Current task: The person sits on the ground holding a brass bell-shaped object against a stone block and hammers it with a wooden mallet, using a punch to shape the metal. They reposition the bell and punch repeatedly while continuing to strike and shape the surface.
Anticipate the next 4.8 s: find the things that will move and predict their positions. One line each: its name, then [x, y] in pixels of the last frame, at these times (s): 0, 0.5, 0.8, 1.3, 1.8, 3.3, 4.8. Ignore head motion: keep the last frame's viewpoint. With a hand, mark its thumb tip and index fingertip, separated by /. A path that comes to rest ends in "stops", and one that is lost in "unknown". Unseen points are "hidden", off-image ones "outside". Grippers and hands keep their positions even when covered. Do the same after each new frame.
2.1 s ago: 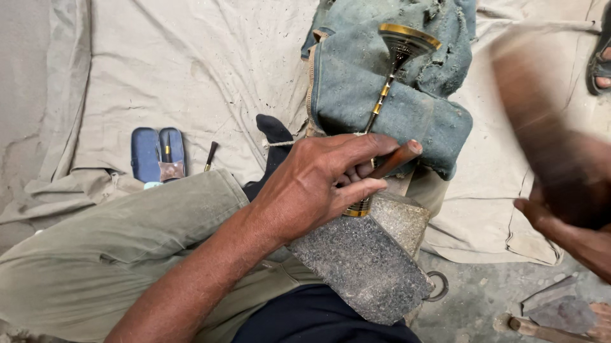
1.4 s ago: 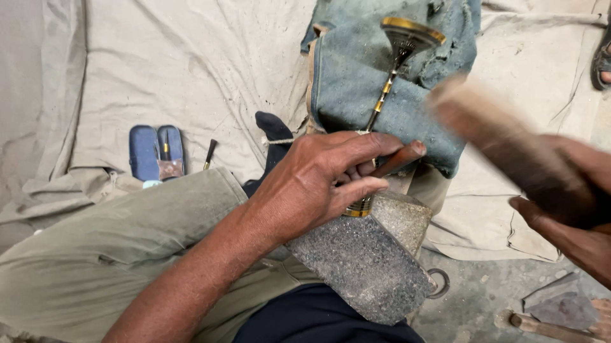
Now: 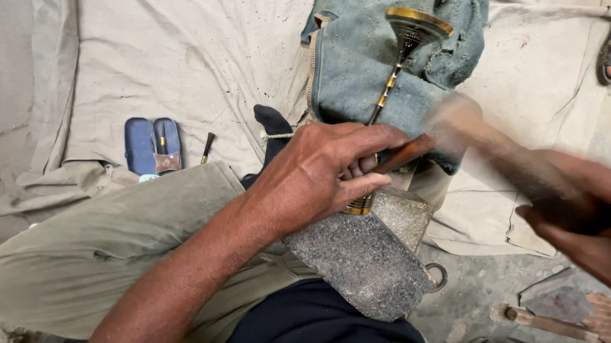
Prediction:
wooden mallet stick: [511, 167] [519, 152] [539, 131] [504, 161] [570, 207] [604, 134] [512, 131]
rust-brown metal punch: [405, 154] [402, 155] [402, 155] [395, 165] [381, 142] [396, 144] [396, 148]
left hand: [387, 190]/[409, 142] [385, 187]/[406, 141] [387, 189]/[411, 142] [383, 185]/[401, 143] [376, 179]/[385, 127] [383, 175]/[401, 126] [381, 179]/[400, 132]
right hand: [511, 209]/[513, 165] [513, 198]/[524, 166] [525, 194]/[544, 198] [519, 197]/[535, 182] [531, 199]/[558, 166] [535, 187]/[536, 150] [534, 182]/[534, 159]

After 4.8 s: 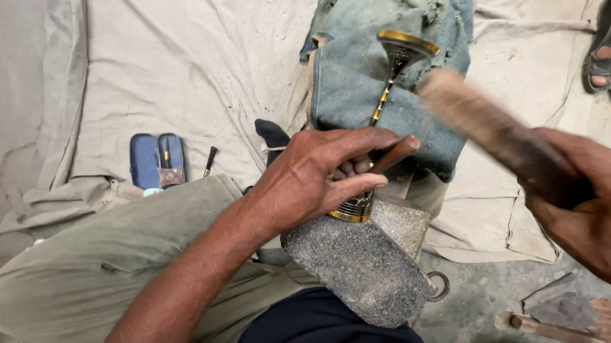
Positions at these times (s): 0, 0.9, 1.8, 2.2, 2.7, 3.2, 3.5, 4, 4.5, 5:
wooden mallet stick: [504, 139] [542, 119] [577, 117] [570, 115] [584, 141] [501, 157] [570, 213] [585, 96] [498, 150] [465, 207]
rust-brown metal punch: [392, 157] [393, 150] [400, 155] [401, 154] [399, 150] [396, 155] [385, 143] [386, 143] [389, 148] [279, 237]
left hand: [380, 188]/[396, 142] [383, 183]/[398, 134] [385, 188]/[408, 140] [386, 186]/[408, 139] [387, 182]/[407, 132] [385, 184]/[405, 135] [380, 179]/[387, 123] [383, 178]/[390, 124] [381, 179]/[394, 128] [293, 245]/[266, 203]
right hand: [528, 188]/[527, 166] [525, 191]/[524, 147] [524, 188]/[536, 159] [527, 186]/[535, 167] [525, 183]/[538, 161] [537, 196]/[537, 156] [582, 155]/[585, 149] [521, 174]/[539, 142] [516, 193]/[531, 150] [441, 222]/[448, 195]

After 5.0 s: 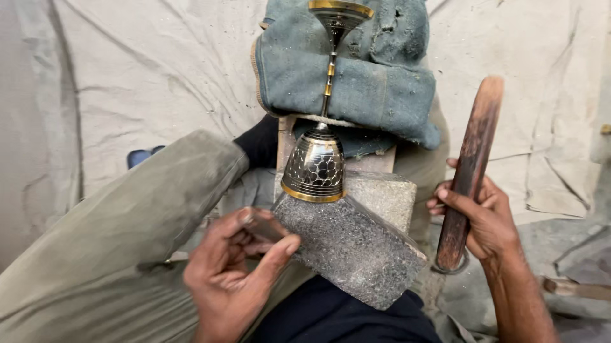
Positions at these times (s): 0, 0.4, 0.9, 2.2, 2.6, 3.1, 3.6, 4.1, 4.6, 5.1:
wooden mallet stick: [471, 171] [429, 192] [423, 182] outside outside [485, 178] [549, 125] [506, 117] [492, 146] [526, 127]
rust-brown metal punch: [267, 229] [271, 160] [280, 150] [256, 128] [296, 127] [325, 133] [332, 146] [348, 157] [356, 163] [357, 159]
left hand: [283, 234]/[249, 198] [298, 178]/[283, 149] [323, 188]/[302, 130] [252, 135]/[253, 121] [307, 145]/[305, 117] [329, 162]/[330, 120] [335, 176]/[337, 126] [343, 185]/[352, 137] [347, 192]/[360, 146] [349, 189]/[361, 142]
right hand: [446, 191]/[451, 161] [406, 204]/[413, 185] [402, 195]/[405, 180] [522, 38]/outside outside [455, 201]/[461, 158] [474, 199]/[492, 170] [518, 180]/[517, 140] [525, 185]/[511, 150] [509, 182]/[505, 148]

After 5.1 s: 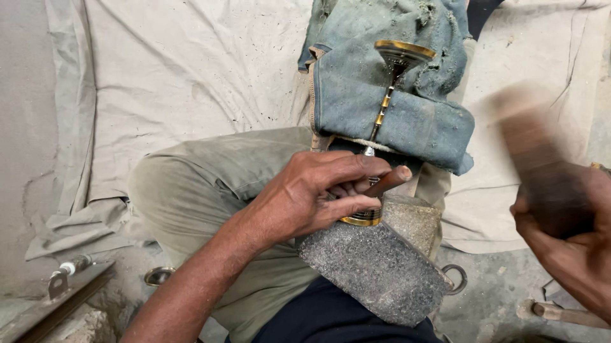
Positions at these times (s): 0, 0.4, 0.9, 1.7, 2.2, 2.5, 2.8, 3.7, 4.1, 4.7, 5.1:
wooden mallet stick: [539, 164] [532, 160] [533, 161] [587, 223] [594, 214] [576, 169] [513, 174] [508, 182] [497, 183] [436, 161] outside
rust-brown metal punch: [387, 183] [385, 182] [386, 182] [388, 184] [378, 186] [388, 178] [390, 182] [396, 184] [391, 182] [347, 175] [286, 142]
left hand: [376, 210]/[392, 167] [375, 211]/[390, 167] [374, 213]/[389, 169] [374, 212]/[390, 166] [377, 216]/[387, 175] [381, 213]/[393, 170] [381, 212]/[392, 169] [381, 213]/[397, 173] [379, 212]/[393, 168] [346, 198]/[351, 166] [298, 163]/[294, 141]
right hand: [521, 213]/[519, 182] [520, 211]/[515, 186] [534, 212]/[525, 179] [546, 200]/[549, 183] [550, 202]/[549, 188] [567, 198]/[554, 191] [551, 208]/[541, 200] [536, 203]/[518, 201] [554, 182]/[543, 175] [470, 198]/[486, 155] [583, 266]/outside

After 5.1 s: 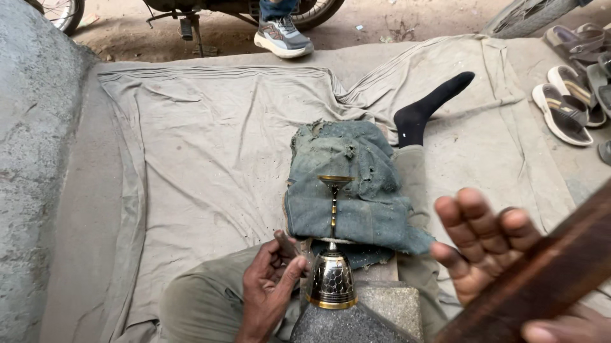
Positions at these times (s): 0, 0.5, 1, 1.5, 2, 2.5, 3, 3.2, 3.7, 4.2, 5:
wooden mallet stick: [539, 276] [434, 303] [466, 293] [437, 273] [502, 295] [530, 265] [445, 192] [441, 181] [431, 214] [434, 178] [445, 203]
rust-brown metal punch: [287, 248] [290, 298] [280, 279] [283, 272] [306, 248] [344, 236] [355, 236] stops
left hand: [300, 265]/[294, 245] [293, 294]/[296, 287] [290, 273]/[296, 276] [292, 269]/[292, 261] [322, 266]/[318, 246] [354, 261]/[346, 221] [361, 259]/[350, 219] [360, 261]/[352, 220] [360, 263]/[354, 219] [362, 264]/[354, 218] [363, 259]/[354, 223]
right hand: [528, 321]/[516, 220] [422, 293]/[429, 267] [422, 287]/[430, 260] [442, 290]/[453, 262] [494, 322]/[482, 291] [504, 310]/[505, 268] [477, 243]/[467, 198] [474, 241]/[452, 196] [448, 234]/[423, 190] [460, 240]/[440, 194] [482, 253]/[457, 202]

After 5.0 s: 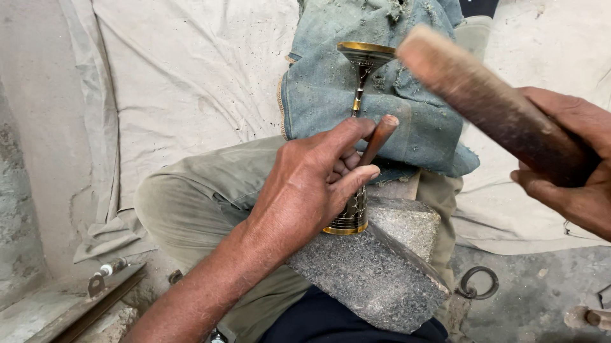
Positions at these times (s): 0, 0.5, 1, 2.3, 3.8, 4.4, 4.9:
wooden mallet stick: [496, 110] [505, 100] [494, 137] [592, 97] outside [607, 149] [573, 167]
rust-brown metal punch: [375, 143] [380, 145] [384, 145] [387, 146] [384, 145] [396, 149] [339, 166]
left hand: [378, 175]/[376, 128] [377, 178]/[381, 128] [380, 181]/[388, 129] [380, 182]/[387, 127] [382, 181]/[387, 133] [389, 184]/[401, 137] [350, 193]/[342, 145]
right hand: [519, 176]/[515, 110] [491, 166]/[470, 109] [497, 172]/[472, 126] [528, 186]/[522, 133] [575, 163]/[597, 124] [533, 200]/[554, 169] [549, 206]/[553, 176]

